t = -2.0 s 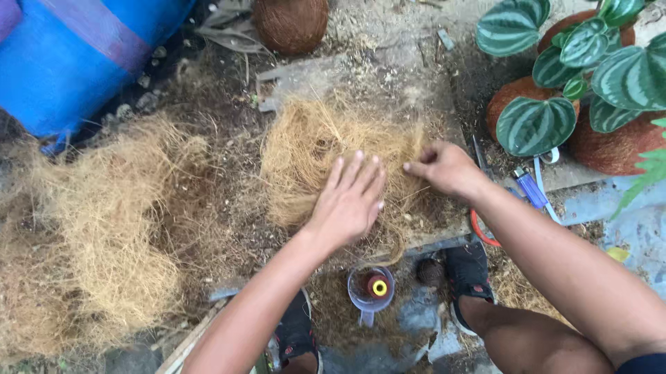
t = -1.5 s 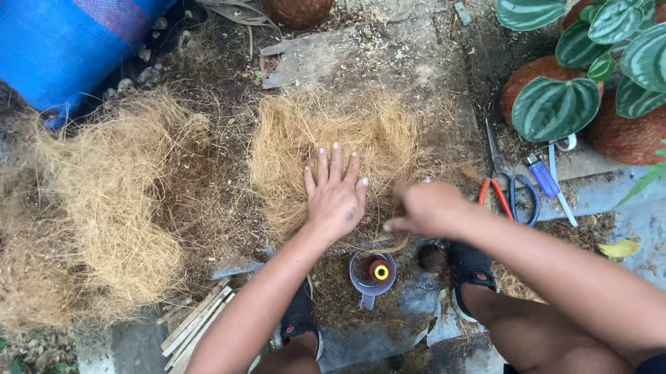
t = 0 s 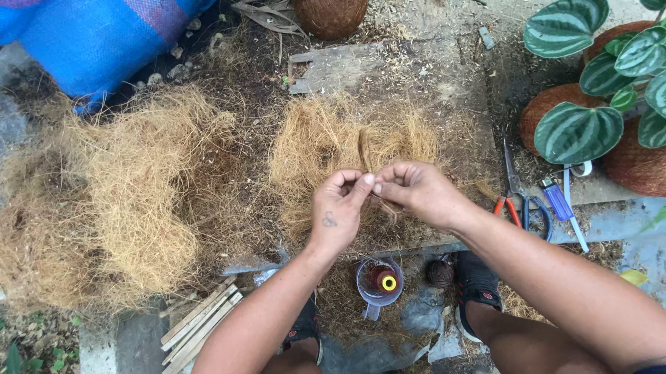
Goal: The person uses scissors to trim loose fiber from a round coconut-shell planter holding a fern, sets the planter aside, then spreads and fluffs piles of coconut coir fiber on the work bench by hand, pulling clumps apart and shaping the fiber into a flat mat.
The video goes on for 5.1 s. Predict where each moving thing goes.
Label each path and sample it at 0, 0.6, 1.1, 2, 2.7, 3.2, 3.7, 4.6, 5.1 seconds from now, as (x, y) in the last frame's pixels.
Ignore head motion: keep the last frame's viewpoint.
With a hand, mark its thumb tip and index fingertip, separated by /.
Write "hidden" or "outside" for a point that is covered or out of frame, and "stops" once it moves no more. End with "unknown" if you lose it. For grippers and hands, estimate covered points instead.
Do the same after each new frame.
golden coir fiber mat: (343, 161) (343, 161) (343, 161) (343, 161) (343, 161) (343, 161) (343, 161) (382, 177) (370, 161)
thin brown coir strand bundle: (371, 177) (379, 187) hidden hidden (357, 177) (354, 192) (345, 157) hidden hidden
left hand: (371, 178)/(371, 178) (364, 183)/(366, 190) (289, 153)/(286, 151) (325, 166)/(325, 172) (356, 174)/(356, 174) (326, 168)/(328, 169) (320, 154)/(288, 125) (381, 192)/(362, 147) (379, 184)/(358, 142)
right hand: (378, 187)/(374, 187) (387, 177)/(386, 181) (438, 134)/(436, 137) (419, 149)/(415, 148) (370, 193)/(365, 193) (368, 204)/(366, 202) (429, 130)/(428, 126) (420, 156)/(429, 125) (446, 123)/(442, 123)

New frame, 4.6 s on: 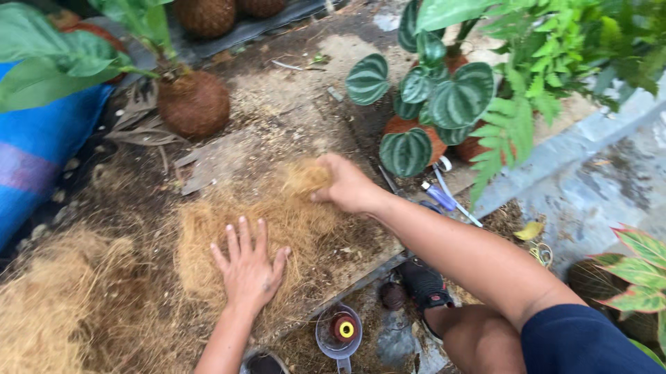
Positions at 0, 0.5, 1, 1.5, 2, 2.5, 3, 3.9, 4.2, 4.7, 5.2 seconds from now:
golden coir fiber mat: (255, 234) (242, 224) (233, 232) (212, 235) (177, 253) stops
small clump of coir fiber: (307, 182) (310, 174) (305, 172) (396, 54) (312, 106) (249, 210) (250, 212) (267, 227) (259, 227) (262, 231) (265, 235)
left hand: (292, 240)/(261, 207) (289, 233)/(260, 204) (310, 259)/(263, 209) (309, 257)/(263, 207) (269, 251)/(229, 215) (257, 224)/(241, 211) (259, 220)/(255, 211) (252, 226)/(258, 232) (262, 229)/(252, 216) (252, 231)/(261, 259) (259, 235)/(268, 254)
right hand: (311, 197)/(309, 169) (316, 165)/(319, 164) (322, 176)/(317, 175) (383, 60)/(375, 47) (321, 136)/(308, 114) (269, 207)/(267, 204) (265, 207)/(258, 199) (276, 197)/(269, 191) (272, 204)/(269, 196) (273, 205)/(264, 196) (269, 218)/(259, 212)

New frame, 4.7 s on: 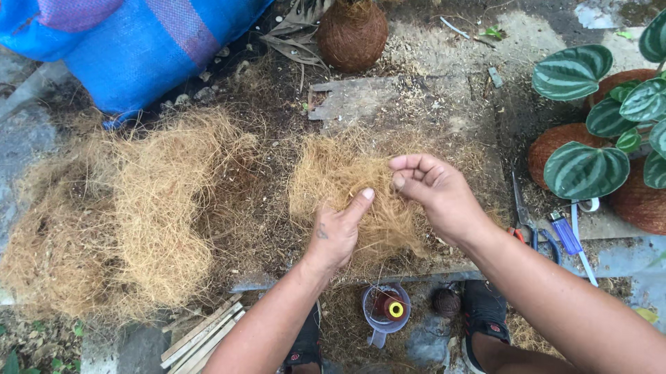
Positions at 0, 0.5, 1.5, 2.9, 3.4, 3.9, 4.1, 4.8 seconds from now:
small clump of coir fiber: (377, 199) (377, 204) (373, 210) (287, 204) (279, 221) (267, 251) (259, 270) (376, 162)
left hand: (368, 195)/(362, 224) (369, 201)/(368, 223) (365, 216)/(369, 205) (288, 191)/(251, 179) unknown
right hand: (400, 179)/(394, 166) (393, 191)/(384, 180) (407, 187)/(400, 169) (459, 156)/(455, 153) outside outside outside (402, 133)/(394, 133)

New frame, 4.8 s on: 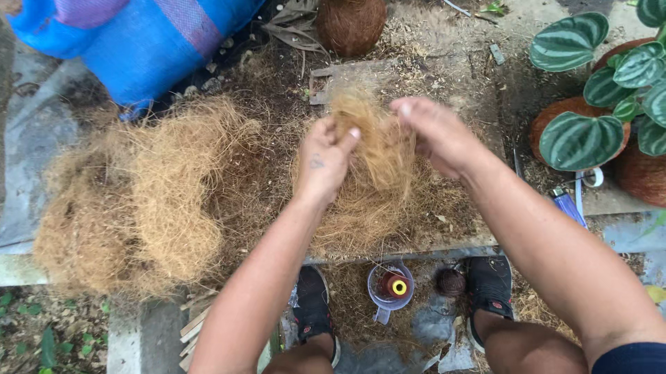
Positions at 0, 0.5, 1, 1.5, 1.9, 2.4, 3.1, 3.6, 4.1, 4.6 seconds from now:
golden coir fiber mat: (354, 208) (354, 208) (354, 208) (354, 208) (354, 208) (354, 208) (354, 208) (369, 180) (366, 179) (372, 176)
small clump of coir fiber: (373, 140) (390, 149) (389, 144) (388, 124) (399, 128) (445, 96) hidden hidden hidden hidden
left hand: (361, 126)/(351, 117) (375, 136)/(361, 117) (378, 139)/(380, 148) (372, 120)/(370, 127) (389, 158)/(385, 146) (358, 174)/(338, 139) (312, 172)/(313, 162) (388, 190)/(383, 152) (368, 224)/(365, 204) (344, 199)/(345, 178)
right hand: (396, 110)/(389, 111) (391, 131)/(386, 126) (396, 126)/(389, 127) (395, 125)/(387, 111) (406, 129)/(399, 122) (453, 101)/(442, 78) (408, 172)/(410, 166) (398, 255)/(387, 230) (380, 195)/(373, 165) (404, 227)/(409, 211)

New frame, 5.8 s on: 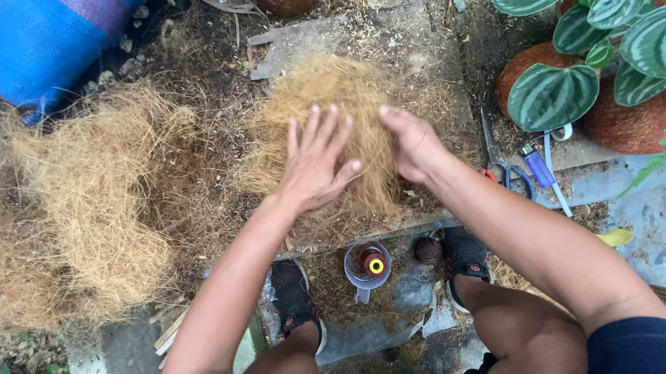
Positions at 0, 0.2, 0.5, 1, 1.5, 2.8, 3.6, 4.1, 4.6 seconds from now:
golden coir fiber mat: (328, 135) (311, 122) (271, 101) (265, 94) (244, 87) (258, 107) (273, 125) (267, 108) (263, 102)
left hand: (357, 166)/(348, 117) (331, 162)/(335, 106) (262, 115)/(249, 64) (253, 108)/(242, 48) (241, 102)/(220, 47) (251, 115)/(235, 58) (271, 112)/(275, 116) (265, 118)/(235, 55) (259, 128)/(234, 60)
right hand: (378, 109)/(364, 115) (382, 88)/(356, 102) (404, 117)/(425, 77) (336, 176)/(331, 148) (325, 169)/(323, 131) (401, 166)/(420, 136) (280, 227)/(269, 209) (288, 263)/(277, 255) (285, 280)/(273, 256)

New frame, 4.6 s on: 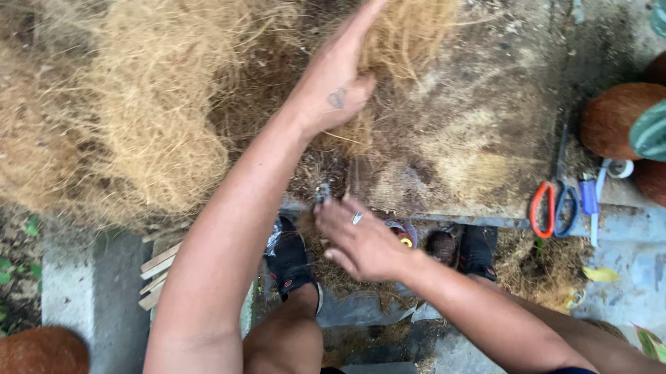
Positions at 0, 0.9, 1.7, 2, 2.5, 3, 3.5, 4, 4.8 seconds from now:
golden coir fiber mat: (395, 44) (413, 51) (440, 125) (463, 130) (453, 137) (451, 132) (444, 136) (466, 143) (453, 141)
left hand: (366, 71)/outside (379, 107)/(396, 13) (393, 125)/(367, 81) (393, 127)/(372, 81) (397, 139)/(386, 124) (422, 134)/(406, 94) (435, 154)/(426, 106) (452, 147)/(438, 91) (462, 193)/(457, 127)
right hand: (331, 241)/(324, 214) (414, 191)/(402, 191) (489, 115)/(494, 120) (526, 131)/(544, 117) (422, 178)/(439, 120) (462, 87)/(468, 71) (451, 64)/(451, 67) (524, 79)/(552, 56) (460, 112)/(470, 104)

